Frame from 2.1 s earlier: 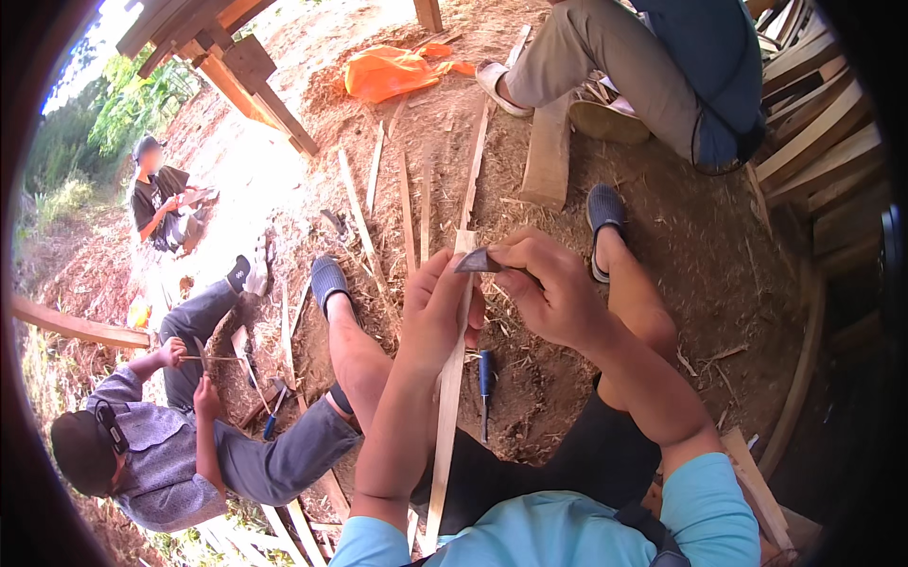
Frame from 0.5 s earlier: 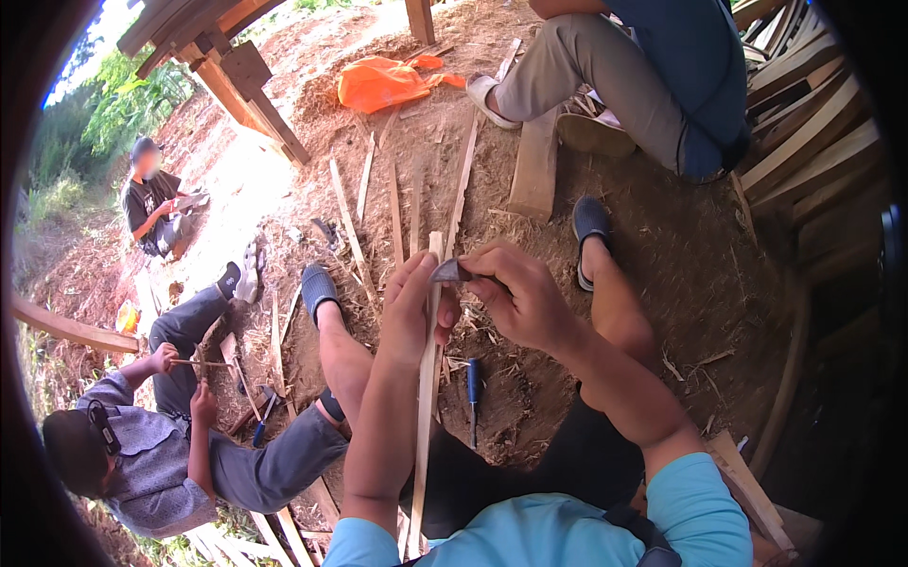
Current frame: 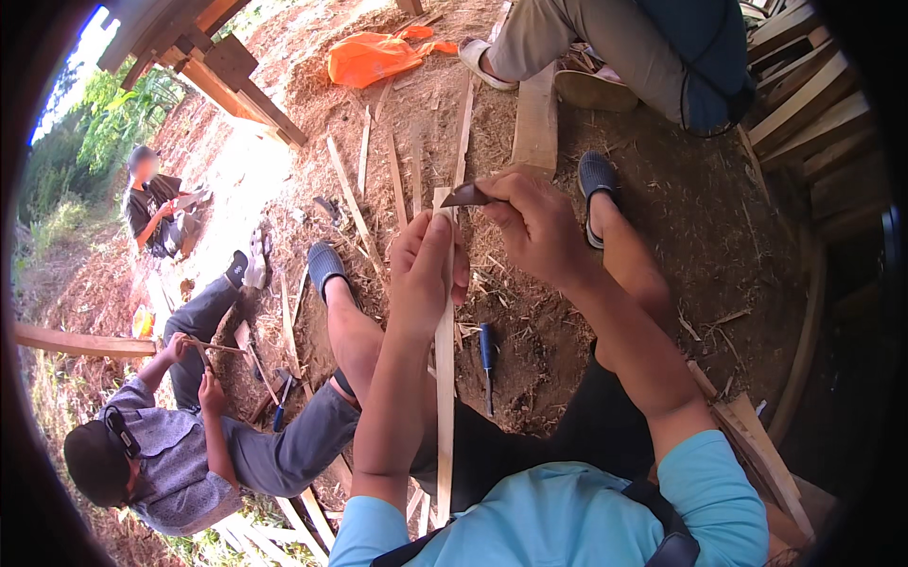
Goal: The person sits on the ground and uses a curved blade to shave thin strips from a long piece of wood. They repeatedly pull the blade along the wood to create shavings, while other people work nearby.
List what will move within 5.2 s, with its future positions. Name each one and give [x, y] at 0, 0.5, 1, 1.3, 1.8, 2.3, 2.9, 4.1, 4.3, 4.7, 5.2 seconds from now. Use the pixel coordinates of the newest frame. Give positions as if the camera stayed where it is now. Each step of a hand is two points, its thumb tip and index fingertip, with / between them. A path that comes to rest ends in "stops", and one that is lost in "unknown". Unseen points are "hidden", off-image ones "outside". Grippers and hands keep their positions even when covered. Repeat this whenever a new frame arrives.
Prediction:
long thin pale wood strip: [444, 354] [428, 353] [434, 338] [437, 357] [430, 343] [448, 349] [440, 357] [481, 364] [467, 357] [462, 354] [470, 362]
curved-blade knife: [472, 196] [454, 209] [457, 185] [526, 121] [465, 214] [468, 181] [482, 222] [505, 154] [519, 173] [479, 229] [519, 158]
left hand: [432, 212]/[458, 233] [415, 209]/[446, 234] [423, 197]/[450, 221] [450, 215]/[473, 247] [432, 206]/[458, 229] [439, 206]/[464, 229] [424, 216]/[458, 225] [490, 234]/[495, 248] [475, 222]/[481, 234] [462, 226]/[469, 232] [482, 223]/[489, 238]
right hand: [489, 199]/[487, 185] [471, 218]/[467, 201] [466, 202]/[466, 183] [523, 138]/[528, 112] [473, 230]/[473, 210] [488, 188]/[489, 174] [492, 237]/[492, 216] [521, 167]/[519, 154] [525, 188]/[524, 173] [490, 238]/[487, 223] [522, 173]/[523, 159]

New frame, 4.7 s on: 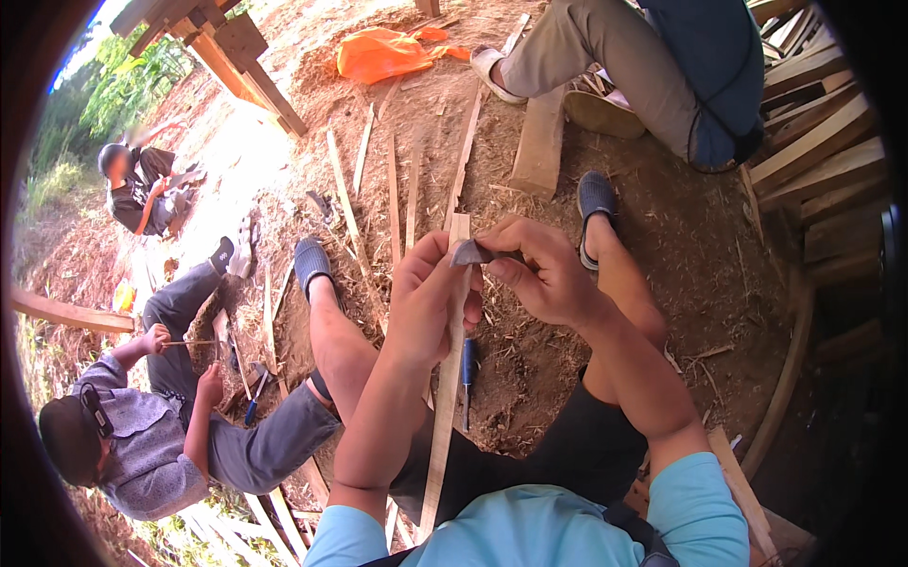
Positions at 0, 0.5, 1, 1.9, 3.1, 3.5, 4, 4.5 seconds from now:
long thin pale wood strip: [448, 380] [456, 388] [448, 378] [413, 392] [395, 346] [387, 351] [389, 367] [392, 371]
curved-blade knife: [478, 252] [528, 181] [476, 246] [535, 198] [435, 177] [466, 193] [465, 203] [438, 220]
left hand: [460, 247]/[467, 254] [482, 247]/[487, 263] [468, 245]/[475, 250] [426, 248]/[443, 253] [416, 206]/[418, 215] [385, 245]/[398, 253] [373, 232]/[411, 241] [394, 239]/[420, 257]
right hand: [489, 263]/[487, 247] [529, 198]/[531, 183] [491, 261]/[492, 244] [539, 216]/[543, 205] [444, 193]/[448, 182] [476, 207]/[480, 194] [472, 222]/[475, 202] [457, 236]/[452, 218]

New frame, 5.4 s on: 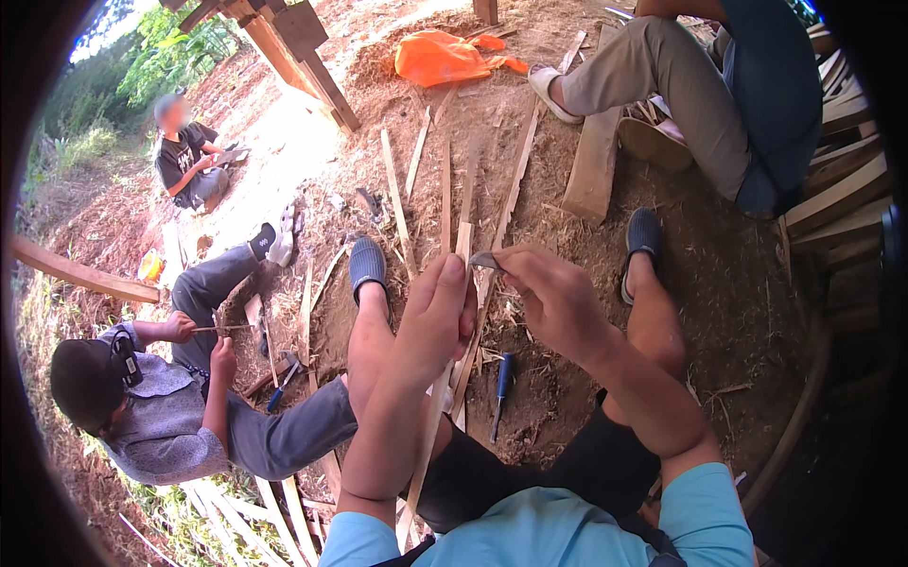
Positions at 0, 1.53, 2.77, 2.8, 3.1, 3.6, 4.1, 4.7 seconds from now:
long thin pale wood strip: [436, 397] [446, 396] [448, 395] [449, 394] [456, 390] [449, 400] [475, 422] [457, 399]
curved-blade knife: [490, 261] [490, 260] [489, 236] [485, 247] [488, 240] [488, 242] [596, 141] [501, 261]
left hand: [454, 257]/[474, 285] [469, 263]/[472, 287] [472, 242]/[490, 254] [473, 242]/[491, 254] [484, 245]/[499, 253] [494, 258]/[489, 274] [529, 298]/[518, 306] [464, 265]/[495, 286]
right hand: [517, 277]/[500, 258] [513, 271]/[500, 250] [503, 250]/[502, 227] [502, 252]/[501, 229] [504, 252]/[501, 228] [507, 256]/[499, 231] [597, 159]/[602, 144] [521, 273]/[515, 253]

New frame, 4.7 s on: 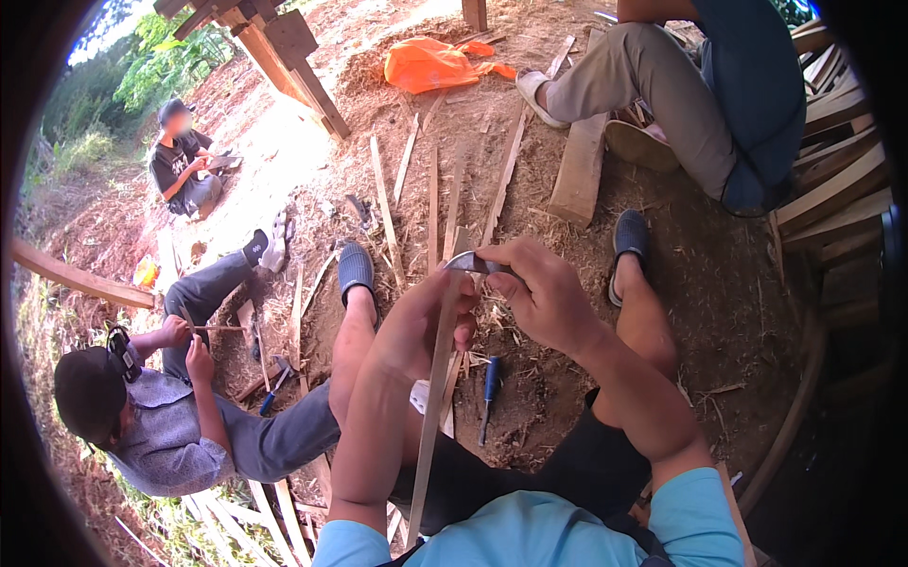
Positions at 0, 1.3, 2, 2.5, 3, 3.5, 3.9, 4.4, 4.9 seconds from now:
long thin pale wood strip: [434, 397] [442, 394] [450, 397] [453, 403] [458, 394] [446, 393] stops
curved-blade knife: [475, 262] [472, 270] [480, 250] [491, 252] [491, 249] [492, 244] [486, 242] [479, 246] [462, 251]
left hand: [440, 266]/[471, 286] [457, 278]/[454, 292] [467, 276]/[461, 293] [483, 267]/[478, 287] [483, 251]/[481, 268] [450, 239]/[460, 250] [440, 240]/[455, 260] [434, 236]/[447, 266] [418, 249]/[448, 255]
right hand: [495, 273]/[488, 253] [494, 278]/[482, 262] [495, 259]/[485, 238] [500, 265]/[503, 241] [502, 265]/[504, 239] [509, 273]/[518, 239] [501, 263]/[521, 256] [496, 272]/[503, 238] [502, 283]/[484, 240]

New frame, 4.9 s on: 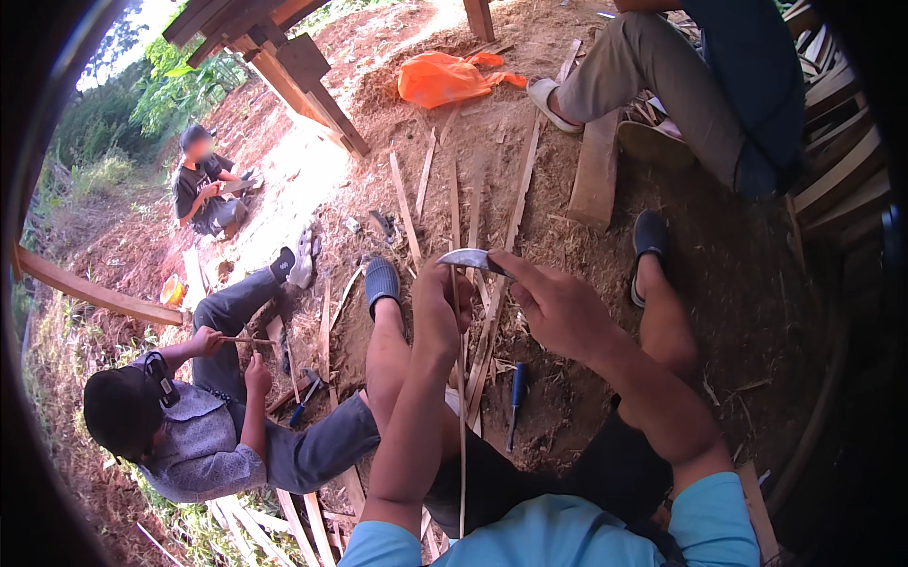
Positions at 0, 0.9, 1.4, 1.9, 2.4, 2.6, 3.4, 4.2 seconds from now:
long thin pale wood strip: [461, 397] [471, 405] [471, 397] [461, 391] [471, 396] [472, 398] [456, 393] [437, 389]
curved-blade knife: [480, 259] [484, 247] [528, 215] [481, 266] [482, 267] [483, 265] [475, 270] [509, 216]
left hand: [437, 259]/[467, 264] [463, 261]/[477, 270] [463, 264]/[499, 275] [442, 260]/[481, 271] [449, 265]/[474, 272] [449, 267]/[471, 273] [446, 275]/[460, 273] [434, 278]/[452, 288]
right hand: [519, 288]/[500, 248] [533, 268]/[500, 231] [553, 238]/[541, 203] [525, 287]/[492, 252] [530, 284]/[498, 250] [533, 277]/[499, 246] [518, 283]/[486, 254] [537, 238]/[526, 205]

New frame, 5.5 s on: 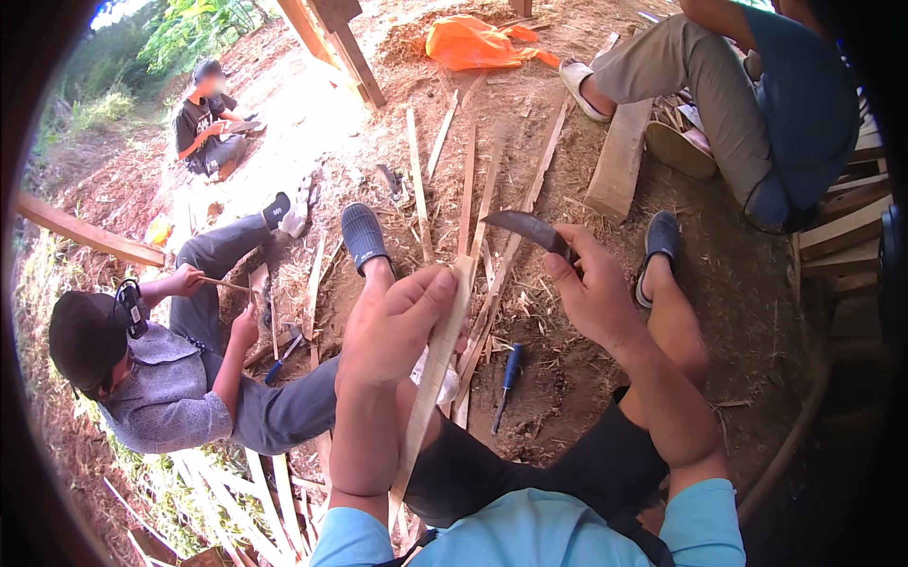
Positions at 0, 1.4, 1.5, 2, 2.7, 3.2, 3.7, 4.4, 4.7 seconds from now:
long thin pale wood strip: [427, 390] [455, 380] [459, 378] [462, 384] [509, 412] [464, 381] [505, 385] [446, 419] [439, 425]
curved-blade knife: [533, 230] [505, 252] [508, 238] [507, 255] [587, 161] [553, 226] [582, 223] [541, 239] [530, 247]
left hand: [443, 272]/[454, 303] [469, 233]/[484, 266] [468, 230]/[483, 262] [471, 235]/[485, 265] [542, 273]/[546, 310] [484, 218]/[492, 238] [563, 251]/[559, 262] [489, 293]/[471, 277] [476, 292]/[464, 288]
right hand: [550, 257]/[555, 236] [541, 283]/[522, 243] [545, 271]/[528, 230] [541, 282]/[520, 247] [600, 197]/[597, 168] [578, 253]/[567, 216] [600, 246]/[588, 215] [564, 263]/[547, 231] [556, 269]/[540, 235]

